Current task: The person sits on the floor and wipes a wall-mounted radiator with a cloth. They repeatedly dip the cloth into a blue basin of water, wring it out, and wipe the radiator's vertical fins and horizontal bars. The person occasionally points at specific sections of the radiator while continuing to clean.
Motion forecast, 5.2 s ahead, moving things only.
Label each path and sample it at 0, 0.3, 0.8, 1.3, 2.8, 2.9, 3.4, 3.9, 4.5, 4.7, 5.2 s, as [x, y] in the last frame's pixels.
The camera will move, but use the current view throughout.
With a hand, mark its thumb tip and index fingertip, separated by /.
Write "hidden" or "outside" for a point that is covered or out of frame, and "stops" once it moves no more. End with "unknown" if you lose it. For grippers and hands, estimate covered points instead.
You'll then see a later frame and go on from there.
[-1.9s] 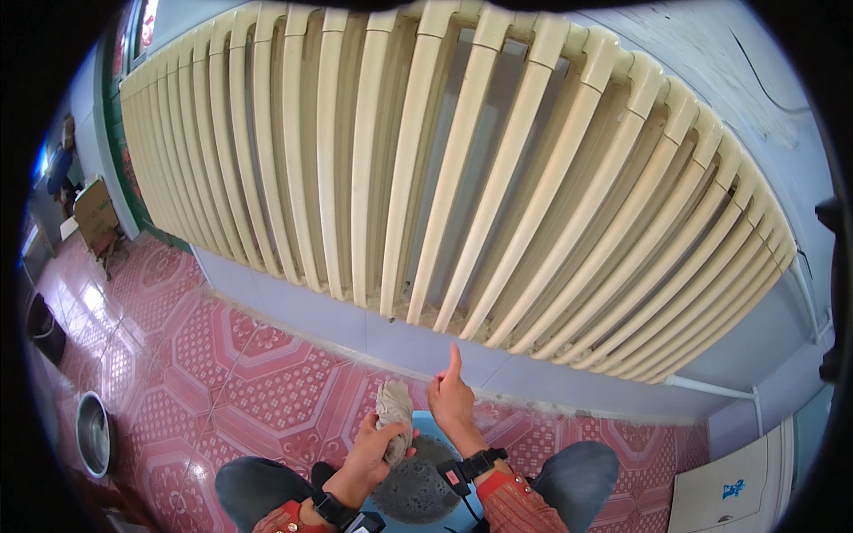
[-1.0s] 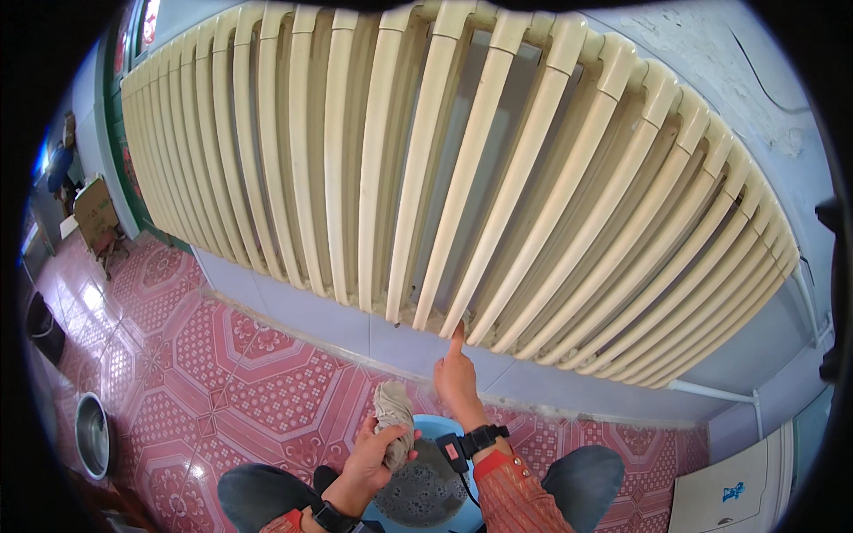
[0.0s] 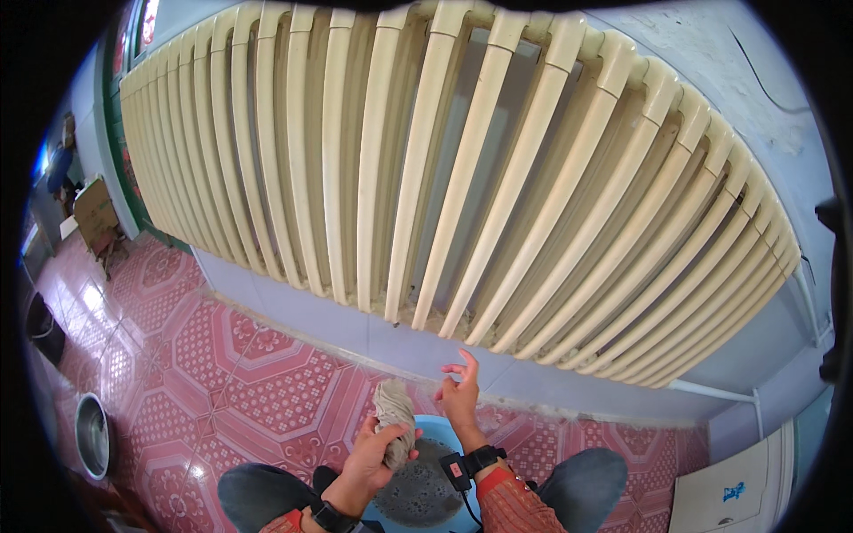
beige cleaning cloth: [395, 420] [399, 421] [409, 426] [409, 429] [399, 421] [399, 423] [412, 423] [412, 424] [411, 423] [413, 423] [404, 421]
left hand: [404, 427]/[396, 413] [408, 429]/[400, 415] [417, 433]/[411, 419] [418, 434]/[409, 421] [408, 429]/[401, 414] [407, 430]/[400, 415] [420, 432]/[420, 417] [419, 430]/[419, 416] [418, 429]/[417, 417] [420, 428]/[415, 416] [412, 427]/[406, 416]
right hand: [444, 378]/[460, 350] [455, 347]/[464, 332] [453, 344]/[459, 311] [454, 362]/[459, 348] [484, 349]/[472, 337] [494, 338]/[477, 322] [489, 332]/[471, 319] [486, 331]/[471, 319] [488, 335]/[472, 323] [467, 349]/[464, 341] [444, 365]/[455, 343]

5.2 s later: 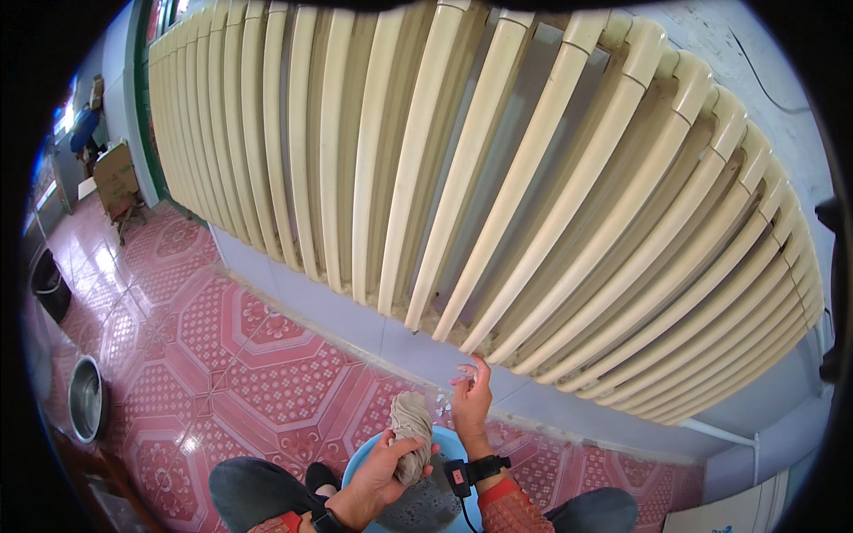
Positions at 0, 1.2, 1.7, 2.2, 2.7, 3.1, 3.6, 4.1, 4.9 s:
beige cleaning cloth: [412, 434] [383, 414] [368, 405] [372, 405] [373, 408] [378, 410] [378, 411] [378, 412] [363, 404]
left hand: [420, 442]/[415, 429] [389, 421]/[386, 405] [374, 411]/[374, 395] [377, 412]/[377, 398] [379, 414]/[381, 401] [383, 415]/[384, 402] [384, 417]/[386, 402] [384, 417]/[386, 403] [368, 408]/[368, 394]
right hand: [460, 378]/[473, 357] [430, 366]/[469, 334] [431, 363]/[466, 330] [431, 353]/[466, 322] [427, 352]/[467, 322] [429, 349]/[473, 322] [430, 369]/[462, 334] [441, 382]/[461, 342] [408, 348]/[448, 314]

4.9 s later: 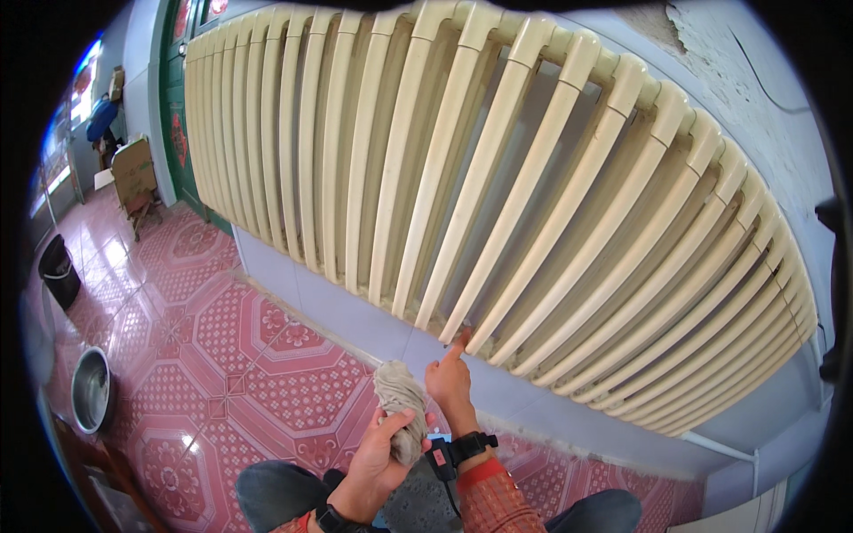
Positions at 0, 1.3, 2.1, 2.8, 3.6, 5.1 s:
beige cleaning cloth: [403, 409] [393, 404] [382, 401] [363, 393] [363, 393] [325, 373]
left hand: [408, 413]/[407, 400] [400, 409]/[398, 395] [391, 404]/[386, 390] [372, 395]/[363, 383] [373, 395]/[365, 382] [335, 375]/[328, 365]
right hand: [436, 361]/[475, 330] [435, 352]/[476, 325] [414, 381]/[449, 349] [412, 345]/[453, 319] [409, 342]/[446, 316] [391, 335]/[424, 304]

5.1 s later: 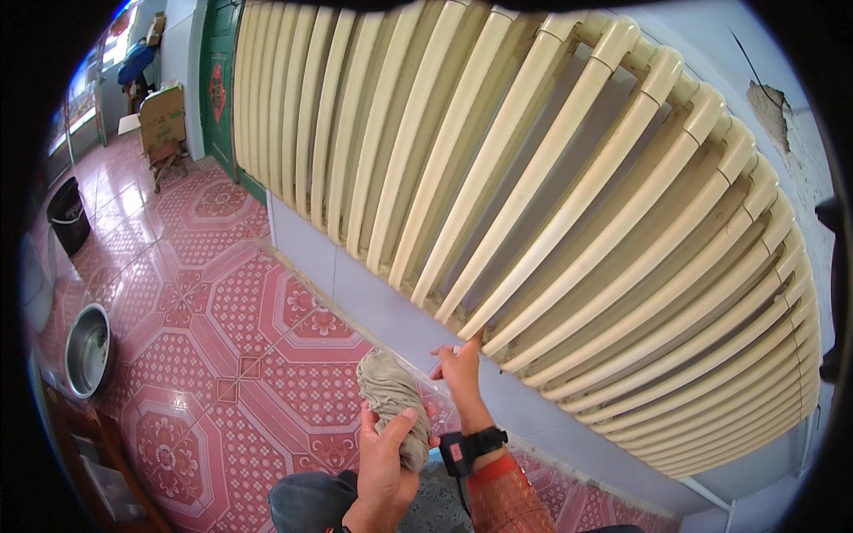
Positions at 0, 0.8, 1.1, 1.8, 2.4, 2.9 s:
beige cleaning cloth: [395, 404] [381, 404] [376, 404] [376, 405] [377, 405] [399, 417]
left hand: [410, 411]/[395, 393] [397, 412]/[384, 391] [391, 410]/[378, 389] [392, 412]/[378, 392] [390, 411]/[382, 391] [412, 422]/[403, 403]
right hand: [445, 351]/[482, 322] [428, 338]/[470, 314] [423, 347]/[465, 318] [420, 342]/[466, 314] [466, 362]/[432, 355] [500, 424]/[515, 413]

